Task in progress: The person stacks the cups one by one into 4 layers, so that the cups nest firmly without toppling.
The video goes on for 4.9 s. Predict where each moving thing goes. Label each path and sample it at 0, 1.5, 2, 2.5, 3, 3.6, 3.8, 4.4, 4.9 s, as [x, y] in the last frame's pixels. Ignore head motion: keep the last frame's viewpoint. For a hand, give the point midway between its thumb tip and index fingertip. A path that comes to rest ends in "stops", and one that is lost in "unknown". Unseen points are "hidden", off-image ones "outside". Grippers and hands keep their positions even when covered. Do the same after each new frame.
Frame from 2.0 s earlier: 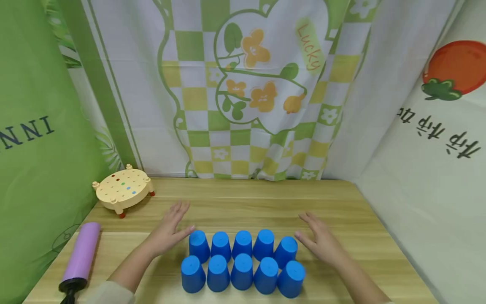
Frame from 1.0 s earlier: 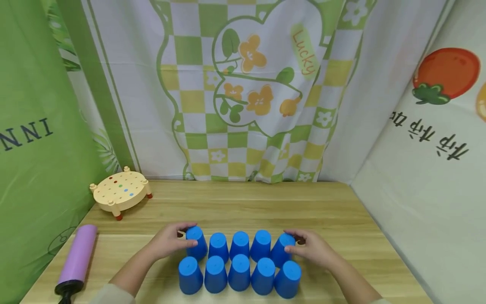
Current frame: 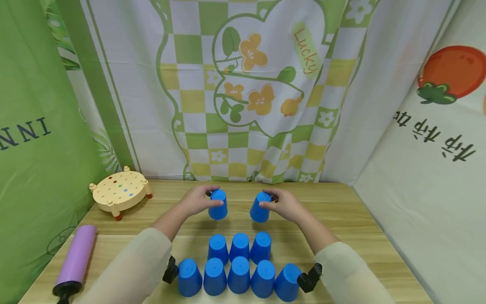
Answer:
blue plastic cup: [218, 204] [228, 216] stops
blue plastic cup: [260, 207] [247, 215] stops
blue plastic cup: [218, 248] [218, 248] [218, 248] [218, 248] [218, 247] [207, 222] [208, 219] stops
blue plastic cup: [261, 247] [261, 247] [261, 247] [261, 247] [261, 246] [261, 247] [261, 246] [266, 237] [268, 216]
left hand: [225, 194] [235, 204] [225, 204] [221, 229] [224, 239] [212, 211] [213, 208] [214, 206] [210, 206]
right hand: [264, 197] [249, 203] [259, 204] [266, 230] [265, 238] [265, 237] [265, 238] [272, 226] [273, 206]

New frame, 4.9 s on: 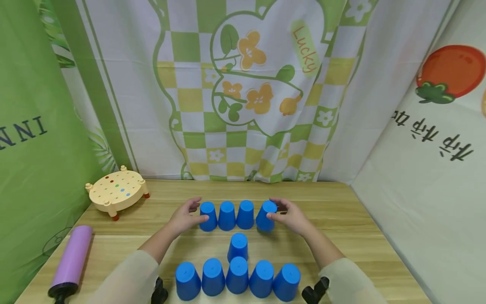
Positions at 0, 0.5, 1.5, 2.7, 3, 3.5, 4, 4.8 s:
blue plastic cup: [188, 281] [188, 281] [188, 281] [185, 272] [187, 244] [200, 205] [214, 197] [218, 197]
blue plastic cup: [287, 282] [287, 282] [287, 282] [288, 272] [287, 246] [276, 214] [264, 197] [257, 196]
left hand: [208, 206] [195, 217] [191, 247] [190, 257] [191, 231] [204, 194] [217, 185] [222, 184]
right hand: [271, 206] [269, 206] [282, 224] [293, 258] [293, 234] [281, 203] [267, 187] [261, 185]

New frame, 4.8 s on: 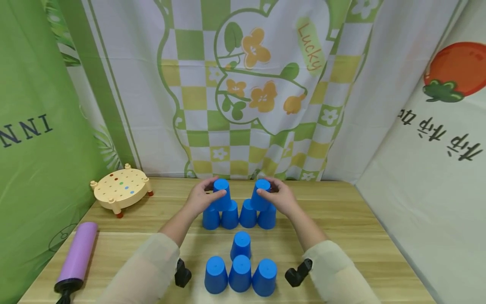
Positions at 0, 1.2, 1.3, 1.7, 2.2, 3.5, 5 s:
blue plastic cup: [264, 277] [264, 277] [264, 277] [264, 277] [266, 277] [255, 191] [241, 192]
left hand: [226, 183] [216, 240] [218, 246] [223, 256] stops
right hand: [264, 184] [272, 237] [271, 246] [269, 264] [269, 264] [264, 179] [243, 183]

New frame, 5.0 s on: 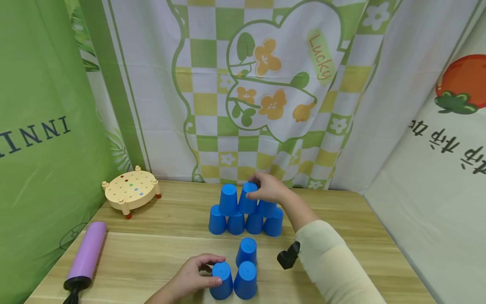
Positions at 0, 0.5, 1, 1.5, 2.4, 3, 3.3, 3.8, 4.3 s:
blue plastic cup: [221, 280] [221, 280] [221, 281] [221, 280] [221, 281] [222, 251] [227, 208] [236, 176] [238, 176]
blue plastic cup: [245, 280] [245, 280] [245, 280] [245, 280] [246, 280] [256, 258] [268, 215] [266, 179] [262, 177]
left hand: [228, 265] [228, 264] [228, 265] [228, 265] [228, 264] [227, 236] [231, 196] [243, 163] [245, 163]
right hand: [250, 189] [249, 189] [250, 186] [263, 212] [249, 269] [263, 245] [275, 205] [270, 168] [267, 166]

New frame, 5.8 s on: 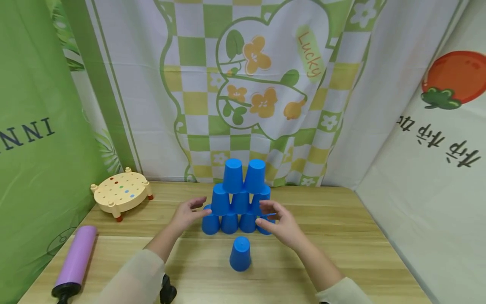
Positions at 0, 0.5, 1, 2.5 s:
blue plastic cup: [240, 254] [240, 254] [241, 253] [247, 150]
right hand: [261, 210] [247, 236] [244, 243] [254, 138]

